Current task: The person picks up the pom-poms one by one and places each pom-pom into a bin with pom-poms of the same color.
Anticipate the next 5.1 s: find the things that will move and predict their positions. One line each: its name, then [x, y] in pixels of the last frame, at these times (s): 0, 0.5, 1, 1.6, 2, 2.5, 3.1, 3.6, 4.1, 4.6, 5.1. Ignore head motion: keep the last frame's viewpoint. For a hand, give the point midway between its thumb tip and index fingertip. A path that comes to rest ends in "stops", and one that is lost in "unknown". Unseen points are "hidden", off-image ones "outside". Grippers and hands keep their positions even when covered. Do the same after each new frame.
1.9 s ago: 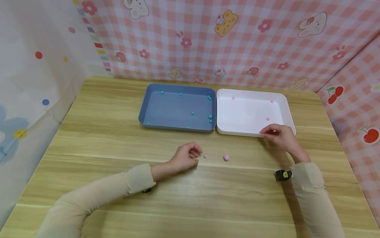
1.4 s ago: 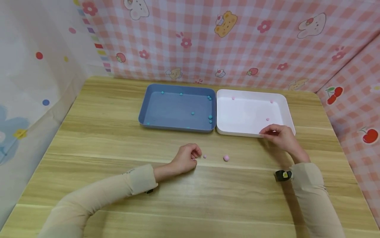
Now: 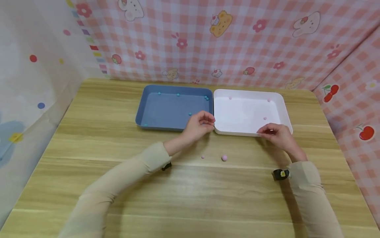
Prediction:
left hand: [212, 124] [225, 109] [232, 101] [232, 99] [224, 102] [213, 118] [209, 142] [206, 150] [203, 153] [203, 155] [206, 150]

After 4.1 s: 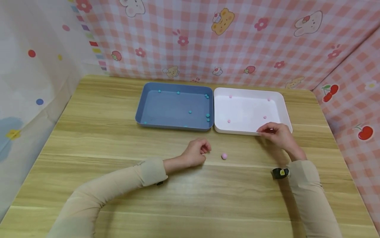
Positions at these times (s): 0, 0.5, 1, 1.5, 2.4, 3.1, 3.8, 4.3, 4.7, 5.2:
left hand: [203, 152] [203, 153] [206, 148] [217, 127] [228, 109] [232, 105] [226, 112] [224, 133] [225, 148] [225, 152]

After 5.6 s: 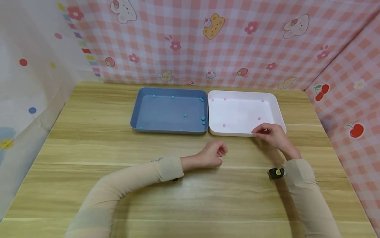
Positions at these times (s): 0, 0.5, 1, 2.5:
large pink pom-pom: [221, 159] [223, 153] [231, 143] [234, 130]
left hand: [219, 154] [222, 149] [230, 140] [231, 105]

